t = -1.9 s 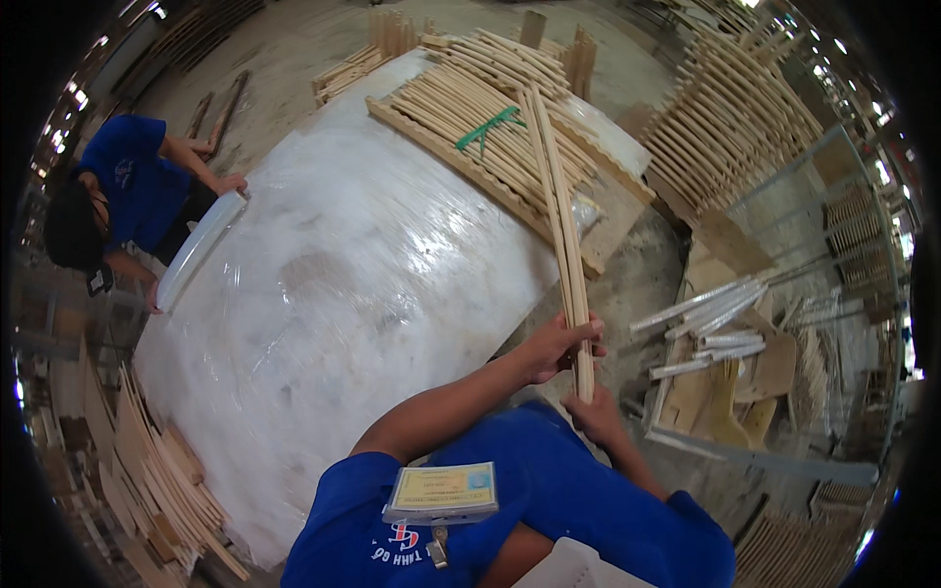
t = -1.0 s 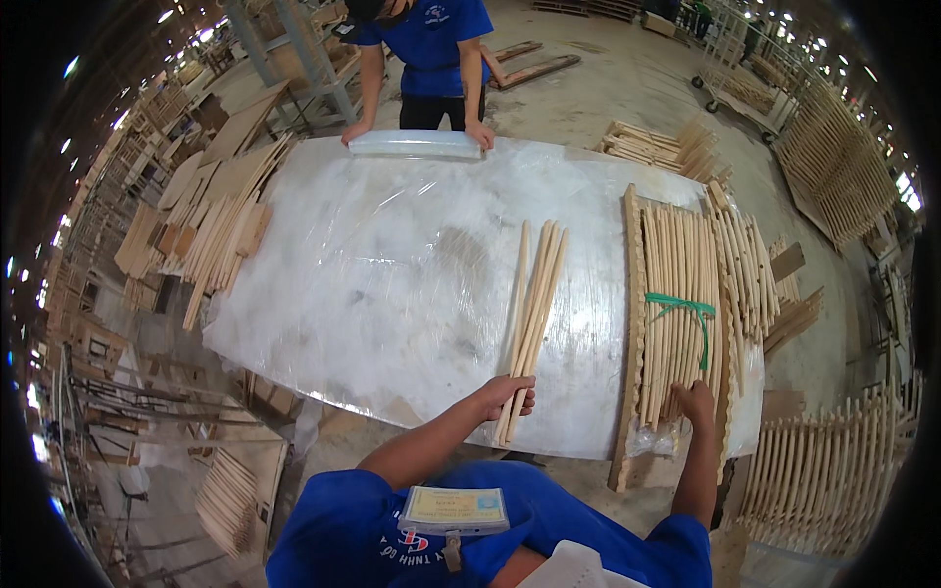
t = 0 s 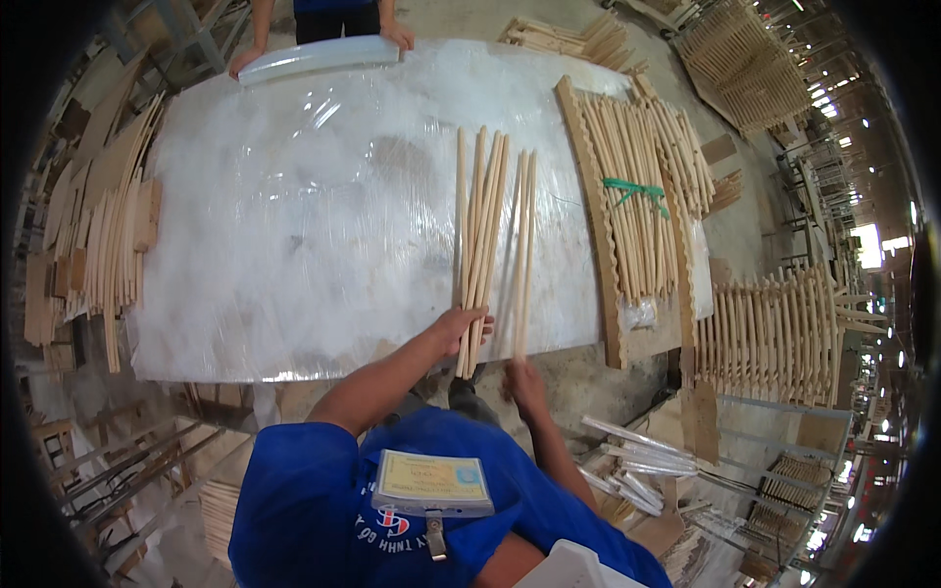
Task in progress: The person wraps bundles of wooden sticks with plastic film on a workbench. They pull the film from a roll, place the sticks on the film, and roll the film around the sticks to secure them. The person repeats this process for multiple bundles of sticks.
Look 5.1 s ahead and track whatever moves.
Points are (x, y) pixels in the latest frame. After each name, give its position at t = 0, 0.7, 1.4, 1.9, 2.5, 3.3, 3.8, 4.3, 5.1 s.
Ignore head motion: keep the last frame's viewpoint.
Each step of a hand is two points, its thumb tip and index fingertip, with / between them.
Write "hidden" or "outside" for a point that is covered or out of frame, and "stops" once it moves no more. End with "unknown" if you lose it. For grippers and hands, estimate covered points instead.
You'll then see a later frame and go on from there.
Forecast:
bundle of wooden sticks: (479, 247) (487, 250) (498, 253) (506, 260) (498, 255) (497, 273) (501, 289) (465, 359) (481, 249)
single wooden stick: hidden hidden hidden hidden hidden hidden (577, 318) (479, 369) hidden
left hand: (490, 302)/(493, 310) (475, 296)/(475, 309) (490, 300)/(493, 306) (521, 313)/(514, 315) (509, 313)/(505, 317) (514, 336)/(512, 338) (517, 342)/(524, 344) (464, 420)/(463, 401) (410, 328)/(378, 217)
right hand: (513, 354)/(505, 370) (487, 323)/(472, 321) (510, 330)/(495, 331) (517, 338)/(498, 337) (501, 361)/(501, 361) (624, 269)/(630, 273) (530, 406)/(517, 405) (433, 482)/(433, 469) (395, 301)/(402, 275)

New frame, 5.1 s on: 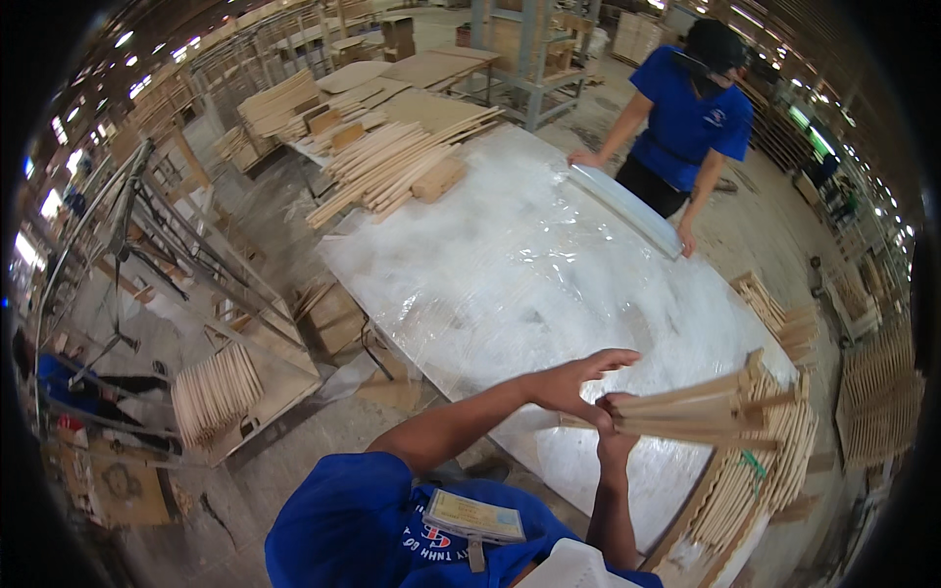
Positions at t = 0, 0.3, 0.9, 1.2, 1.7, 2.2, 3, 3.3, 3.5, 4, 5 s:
bundle of wooden sticks: (669, 416) (683, 393) (668, 404) (650, 435) (544, 299) (480, 349) (484, 268) (475, 272) (498, 275) (503, 270) (482, 299)
clear plastic film sheet: (570, 257) (570, 257) (570, 257) (570, 257) (570, 257) (570, 257) (587, 281) (583, 278) (581, 286) (584, 283) (579, 323)
left hand: (605, 429)/(636, 353) (671, 437)/(683, 399) (657, 425)/(685, 399) (655, 462)/(676, 434) (587, 288)/(588, 293) (458, 294)/(429, 281) (492, 274)/(493, 264) (485, 280)/(482, 271) (510, 283)/(505, 272) (511, 280)/(506, 269) (475, 301)/(485, 289)
right hand: (597, 409)/(610, 398) (601, 400)/(612, 392) (603, 401)/(616, 395) (593, 404)/(606, 397) (562, 441)/(576, 427) (534, 435)/(543, 428) (598, 320)/(600, 338) (617, 341)/(611, 352) (617, 348)/(607, 359) (626, 352)/(617, 362) (596, 420)/(584, 430)

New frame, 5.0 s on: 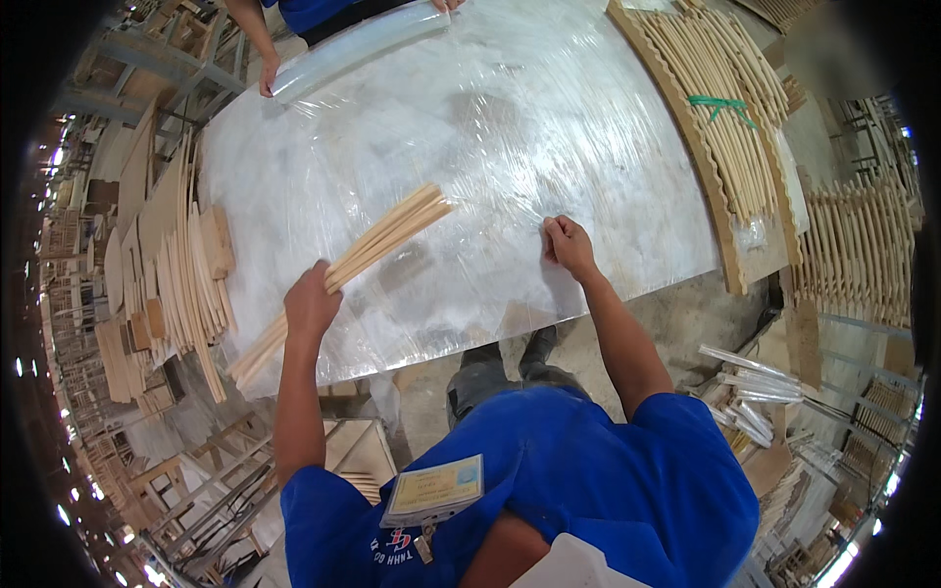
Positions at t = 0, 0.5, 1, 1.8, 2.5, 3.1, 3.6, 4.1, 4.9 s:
bundle of wooden sticks: (338, 276) (398, 245) (378, 250) (376, 230) (366, 237) (379, 234) (379, 248) (385, 240) (394, 257)
clear plastic film sheet: (434, 154) (408, 146) (385, 137) (380, 140) (358, 153) (376, 143) (373, 154) (374, 145) (370, 145)
left hand: (337, 287)/(330, 269) (408, 257)/(409, 246) (404, 262)/(401, 261) (405, 229)/(385, 219) (355, 220)/(348, 225) (403, 237)/(379, 223) (409, 247)/(378, 236) (409, 248)/(379, 226) (412, 263)/(390, 250)
right hand: (544, 216)/(546, 235) (532, 208)/(526, 223) (480, 177)/(482, 178) (463, 214)/(481, 183) (462, 216)/(475, 182) (465, 210)/(481, 181) (441, 229)/(451, 191) (442, 222)/(457, 191) (441, 246)/(457, 212)

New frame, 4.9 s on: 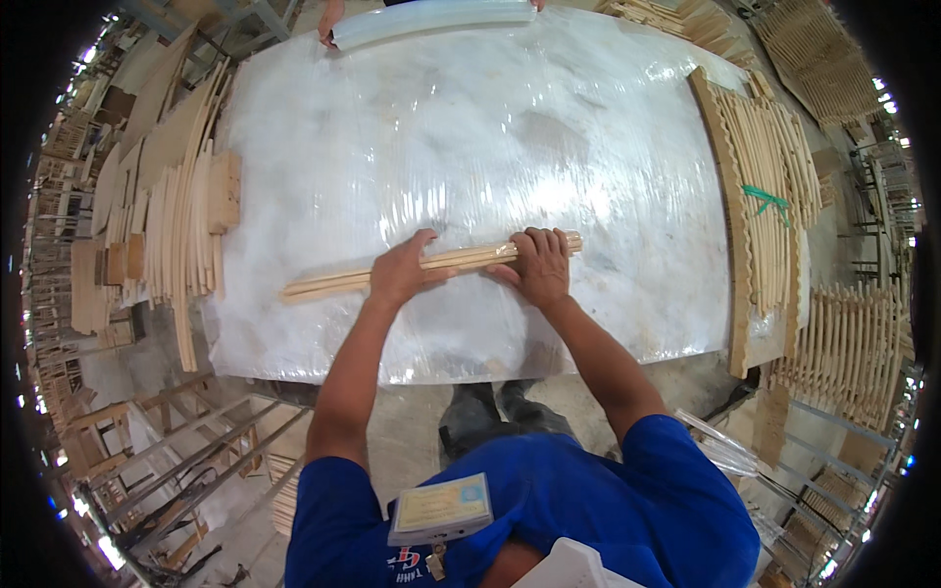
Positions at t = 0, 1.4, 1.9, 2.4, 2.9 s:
bundle of wooden sticks: (434, 265) (437, 273) (418, 232) (432, 289) (420, 236)
clear plastic film sheet: (451, 140) (459, 142) (440, 120) (458, 154) (452, 118)
left hand: (450, 277)/(428, 255) (467, 269)/(448, 233) (481, 247)/(451, 215) (478, 294)/(445, 266) (485, 252)/(454, 216)
right hand: (488, 269)/(514, 239) (492, 270)/(518, 224) (498, 173)/(517, 158) (504, 285)/(523, 254) (481, 191)/(506, 151)

